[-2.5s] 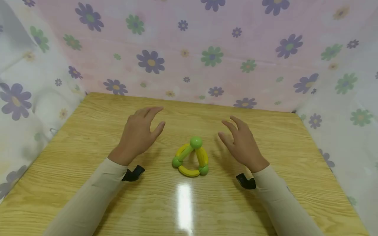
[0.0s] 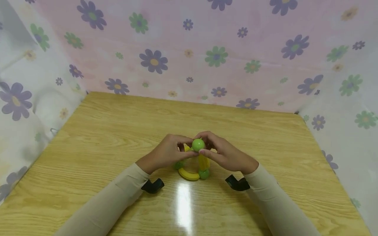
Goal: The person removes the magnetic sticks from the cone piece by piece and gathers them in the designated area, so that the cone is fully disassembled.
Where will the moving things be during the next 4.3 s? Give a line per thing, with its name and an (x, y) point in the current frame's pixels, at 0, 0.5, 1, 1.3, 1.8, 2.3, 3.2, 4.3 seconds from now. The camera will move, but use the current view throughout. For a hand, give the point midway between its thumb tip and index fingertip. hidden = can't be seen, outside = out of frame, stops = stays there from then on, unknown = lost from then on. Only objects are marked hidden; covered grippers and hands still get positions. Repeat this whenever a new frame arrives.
green ball: (198, 145) (198, 144) (211, 129) (220, 127) (220, 136) stops
yellow straight stick: (202, 162) (202, 162) (202, 162) (202, 162) (202, 162) (202, 162) (203, 157) (213, 152)
light green straight stick: hidden hidden (190, 153) (191, 152) (191, 152) (191, 152) (190, 151) (184, 144)
left hand: (202, 153) (203, 152) (203, 149) (204, 148) (204, 148) (203, 148) (202, 149) (193, 140)
right hand: (201, 146) (202, 145) (213, 130) (221, 128) (222, 135) (224, 131) (206, 160) (213, 159)

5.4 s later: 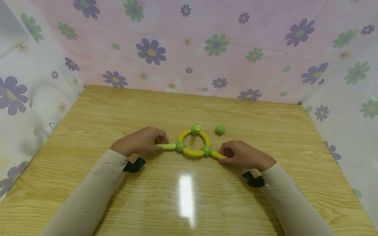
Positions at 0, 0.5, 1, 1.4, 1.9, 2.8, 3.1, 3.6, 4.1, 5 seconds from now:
green ball: (180, 147) (180, 147) (180, 147) (180, 147) (180, 153) stops
green ball: (207, 151) (207, 151) (207, 151) (207, 151) (206, 159) stops
green ball: (195, 130) (195, 130) (195, 130) (195, 130) (196, 136) stops
light green straight stick: (197, 128) (197, 128) (197, 128) (198, 128) (200, 127) (202, 127) (201, 127) (200, 127) (214, 113) (247, 118)
yellow straight stick: (221, 157) (221, 157) (223, 166) stops
light green straight stick: (165, 147) (167, 148) (166, 155) stops
yellow curved stick: (193, 153) (193, 153) (193, 153) (193, 153) (192, 161) (192, 163) stops
yellow curved stick: (206, 138) (206, 138) (206, 138) (206, 141) (207, 145) stops
left hand: (168, 149) (171, 145) (190, 132) (197, 131) (199, 134) (201, 139) stops
right hand: (225, 161) (222, 156) (207, 132) (200, 129) (202, 128) (204, 125) (204, 125) (203, 124) (220, 109) (251, 112)

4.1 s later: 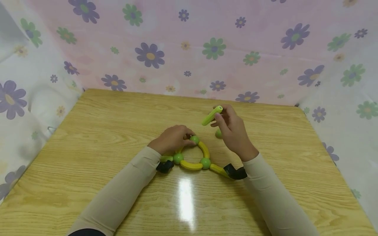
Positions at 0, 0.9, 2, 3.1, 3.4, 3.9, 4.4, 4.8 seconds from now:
green ball: (194, 140) (195, 140) hidden (198, 141) (198, 141) (201, 142) stops
light green straight stick: (212, 115) (245, 120) (236, 130) stops
yellow straight stick: (221, 171) (221, 171) (221, 171) (224, 176) (225, 176) (228, 160) (246, 126) (245, 131)
light green straight stick: (166, 159) (166, 159) (166, 159) (166, 159) (166, 159) (166, 152) (172, 143) hidden
left hand: (200, 141) (200, 141) (208, 148) (210, 166) (211, 167) (209, 168) (207, 156) (195, 143)
right hand: (218, 111) (249, 113) (227, 147) (222, 174) (223, 174) (226, 155) (246, 120) (247, 128)

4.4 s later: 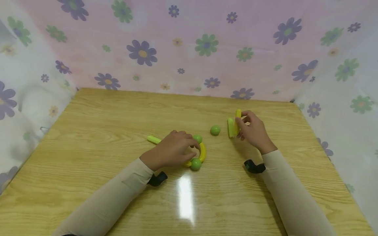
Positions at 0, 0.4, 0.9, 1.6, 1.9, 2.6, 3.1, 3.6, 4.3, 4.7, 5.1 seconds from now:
green ball: (196, 164) (196, 164) (196, 164) (182, 169) (172, 165) (166, 162) stops
green ball: (198, 139) (197, 140) (197, 140) (202, 152) (199, 159) (193, 163) stops
yellow straight stick: (238, 123) (238, 128) (236, 130) stops
light green straight stick: (155, 140) hidden hidden (172, 126) (182, 126) (184, 130) (185, 131) (190, 124) (235, 112) (245, 119) (242, 130)
yellow curved stick: (187, 164) (183, 161) (183, 161) (175, 158) (171, 156) hidden hidden hidden hidden hidden hidden
yellow curved stick: (203, 151) (203, 152) (203, 152) (197, 166) (187, 169) (180, 171) stops
yellow curved stick: (184, 139) (185, 138) (185, 138) (192, 142) (192, 145) (192, 149) stops
left hand: (200, 153) (189, 141) (182, 147) (184, 142) stops
right hand: (240, 117) (242, 125) (240, 125) (213, 143) (201, 153) (191, 129) (188, 135) (192, 127) (238, 110) (248, 115) (245, 124)

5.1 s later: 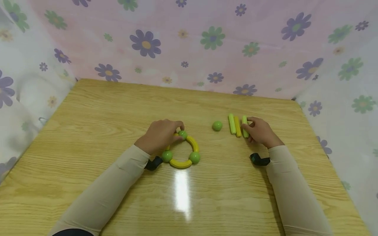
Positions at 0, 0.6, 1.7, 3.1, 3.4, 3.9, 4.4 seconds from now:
green ball: (183, 135) (184, 135) (191, 138) (190, 135) (191, 136) (194, 138) (195, 138)
green ball: (167, 156) (168, 155) (172, 155) (173, 154) stops
green ball: (194, 157) (195, 158) (198, 164) (199, 162) (199, 164) (194, 168) (193, 168)
yellow curved stick: (193, 143) (194, 143) (201, 152) (205, 151) (206, 153) (207, 159) (205, 160)
left hand: (187, 137) (189, 136) (196, 139) (192, 135) (188, 136) (188, 138) (189, 139)
right hand: (247, 121) (240, 117) (198, 143) (204, 143) (207, 147) (201, 141) (196, 140)

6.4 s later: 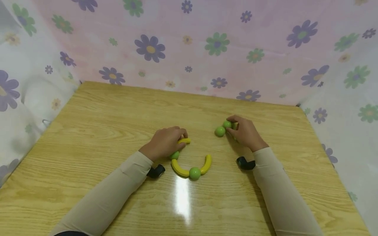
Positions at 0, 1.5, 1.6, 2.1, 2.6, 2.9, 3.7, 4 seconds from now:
green ball: (175, 155) hidden hidden (180, 147) (183, 145) stops
green ball: (195, 173) (193, 175) (191, 176) (180, 177) (174, 173) (170, 166) stops
yellow curved stick: (184, 141) (182, 143) (184, 143) (192, 145) (195, 147) (196, 145) (197, 146) (199, 146)
yellow curved stick: (179, 170) (178, 170) (176, 169) (173, 164) (170, 161) (170, 158) stops
yellow curved stick: (207, 165) (206, 167) (206, 171) (197, 181) (187, 183) (181, 180) stops
left hand: (190, 142) (184, 151) (186, 150) (190, 149) (191, 148) stops
right hand: (230, 125) (197, 143) (197, 144) (198, 148) (198, 150) (199, 148) (200, 148) (203, 149)

